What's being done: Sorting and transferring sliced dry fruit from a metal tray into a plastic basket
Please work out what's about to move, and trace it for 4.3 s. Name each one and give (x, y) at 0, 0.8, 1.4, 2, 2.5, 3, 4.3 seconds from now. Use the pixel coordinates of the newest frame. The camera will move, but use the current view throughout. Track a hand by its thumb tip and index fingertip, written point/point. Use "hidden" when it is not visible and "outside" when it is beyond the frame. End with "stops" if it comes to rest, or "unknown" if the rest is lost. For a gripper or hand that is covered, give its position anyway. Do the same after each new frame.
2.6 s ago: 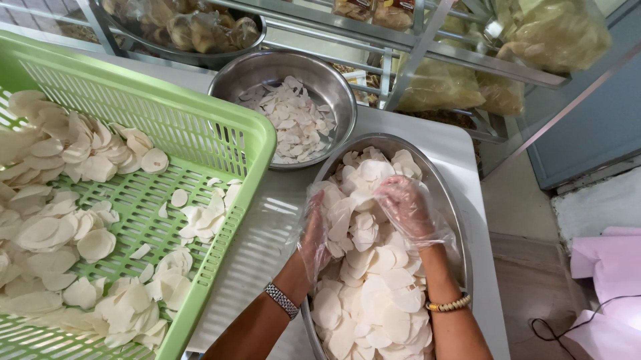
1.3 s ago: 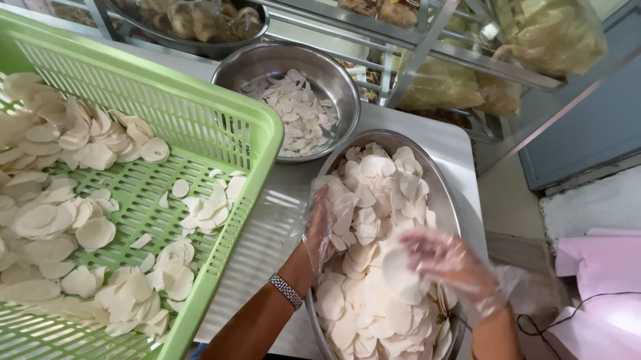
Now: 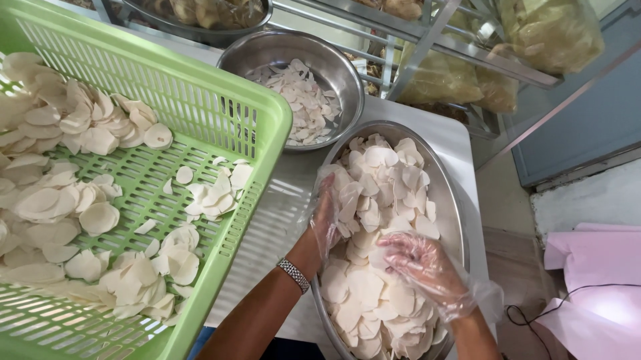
left hand: (334, 172)/(361, 177) (333, 180)/(352, 178) (333, 167)/(360, 175) (336, 170)/(354, 177) (334, 177)/(356, 181) (332, 178)/(365, 193) (326, 171)/(355, 171)
right hand: (387, 261)/(382, 244) (369, 205)/(368, 202) (414, 179)/(409, 166) (395, 270)/(358, 250) (388, 170)/(405, 140) (404, 193)/(386, 173) (363, 194)/(364, 188)

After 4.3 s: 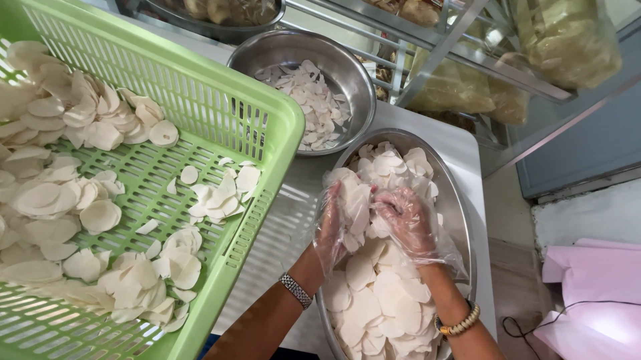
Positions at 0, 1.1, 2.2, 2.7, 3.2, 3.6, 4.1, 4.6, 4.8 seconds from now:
handful of white slices: (353, 208) (349, 190) (355, 196) stops
thin oval white slice: hidden hidden (394, 184) (418, 183) (425, 181) (412, 192) (407, 166) hidden hidden
left hand: (337, 182)/(366, 182) (329, 188)/(343, 172) (329, 167)/(363, 168) (332, 170)/(369, 173) (335, 170)/(373, 168) (338, 168)/(380, 167) (334, 176)/(362, 171) (339, 172)/(366, 166) (341, 171)/(370, 170)
right hand: (373, 206)/(374, 200) (345, 103)/(345, 106) (402, 182)/(406, 173) (429, 178)/(432, 173) (435, 182)/(444, 171) (423, 190)/(428, 178) (423, 182)/(425, 169) (397, 209)/(396, 192) (394, 202)/(388, 196)

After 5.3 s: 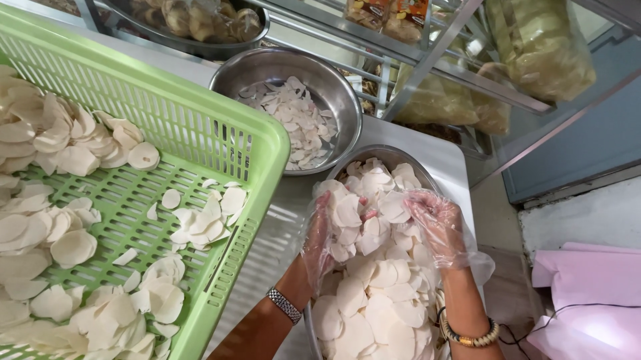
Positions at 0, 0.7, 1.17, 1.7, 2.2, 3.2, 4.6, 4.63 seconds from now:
handful of white slices: (345, 218) (346, 218) (346, 211) (324, 207) (345, 231) (357, 240) (352, 236) (352, 237)
round white slice: (394, 207) (380, 218) (404, 185) hidden hidden hidden hidden hidden
left hand: (329, 194)/(359, 192) (325, 199)/(354, 195) (343, 194)/(372, 193) (304, 184)/(341, 184) (329, 205)/(364, 208) (355, 213)/(368, 215) (337, 213)/(361, 218) (337, 212)/(362, 216)
right hand: (406, 203)/(406, 195) (389, 216)/(391, 202) (417, 185)/(427, 170) (385, 244)/(368, 235) (411, 242)/(411, 230) (388, 241)/(385, 234) (380, 242)/(377, 230) (385, 241)/(381, 229)

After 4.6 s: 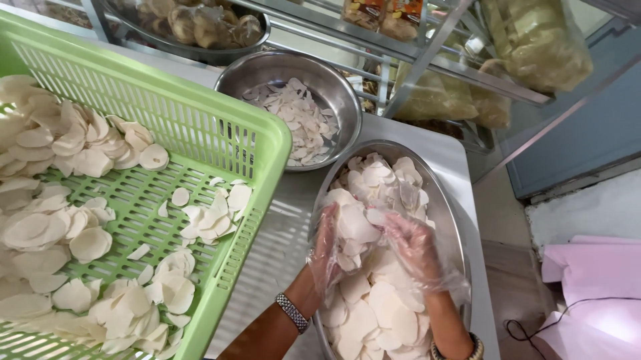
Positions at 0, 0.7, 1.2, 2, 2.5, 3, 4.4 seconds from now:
handful of white slices: (353, 226) (352, 226) (356, 231) (354, 232) (350, 219) (353, 209) (353, 216)
left hand: (338, 202)/(362, 206) (351, 205)/(365, 202) (364, 214)/(374, 215) (365, 213)/(364, 218) (350, 205)/(356, 213) (354, 193)/(358, 198) (355, 201)/(366, 202)
right hand: (384, 229)/(381, 217) (376, 260)/(384, 236) (378, 254)/(388, 241) (408, 217)/(411, 207) (385, 221)/(389, 202) (370, 225)/(377, 210) (394, 211)/(398, 217)

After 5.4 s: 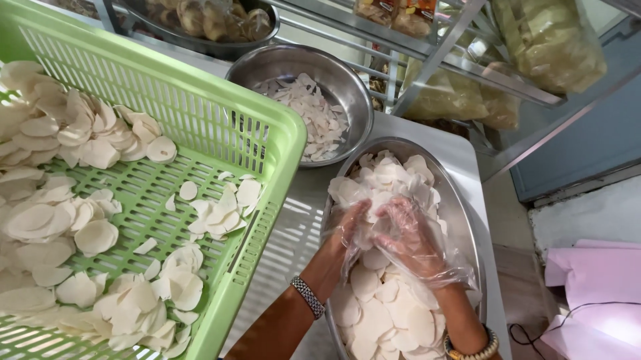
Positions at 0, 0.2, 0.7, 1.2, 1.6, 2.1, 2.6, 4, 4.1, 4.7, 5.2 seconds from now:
left hand: (367, 193)/(377, 202) (359, 191)/(366, 204) (365, 198)/(364, 201) (360, 196)/(357, 197) (368, 200)/(358, 199) (367, 196)/(359, 199) (368, 191)/(364, 202) (381, 194)/(383, 203) (380, 197)/(379, 207) (371, 201)/(363, 200) (370, 200)/(361, 197)
right hand: (371, 242)/(374, 220) (401, 224)/(400, 209) (418, 193)/(430, 181) (384, 222)/(382, 205) (415, 199)/(430, 178) (380, 220)/(383, 205) (394, 209)/(402, 188) (425, 193)/(431, 190) (430, 190)/(433, 190) (391, 212)/(394, 195) (393, 209)/(395, 191)

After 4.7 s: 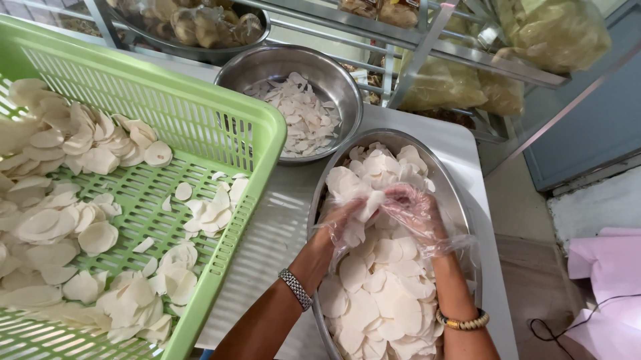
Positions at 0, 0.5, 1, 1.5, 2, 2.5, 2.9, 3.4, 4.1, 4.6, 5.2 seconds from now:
handful of white slices: (353, 197) (354, 197) (354, 197) (353, 194) (355, 196) (357, 196) (349, 189) (346, 189) (345, 186) (341, 185) (350, 190)
left hand: (367, 195)/(360, 195) (366, 196)/(360, 193) (364, 193)/(366, 196) (352, 188)/(360, 195) (360, 180)/(371, 191) (371, 189)/(373, 196) (354, 188)/(351, 195) (380, 183)/(363, 192) (366, 189)/(359, 194) (368, 189)/(360, 188) (362, 191)/(354, 198)
right hand: (382, 204)/(385, 187) (383, 202)/(386, 183) (403, 188)/(404, 172) (406, 183)/(409, 178) (385, 197)/(387, 189) (421, 179)/(428, 168) (399, 191)/(405, 181) (385, 195)/(391, 184) (380, 201)/(382, 183) (389, 192)/(396, 177) (403, 185)/(405, 179)

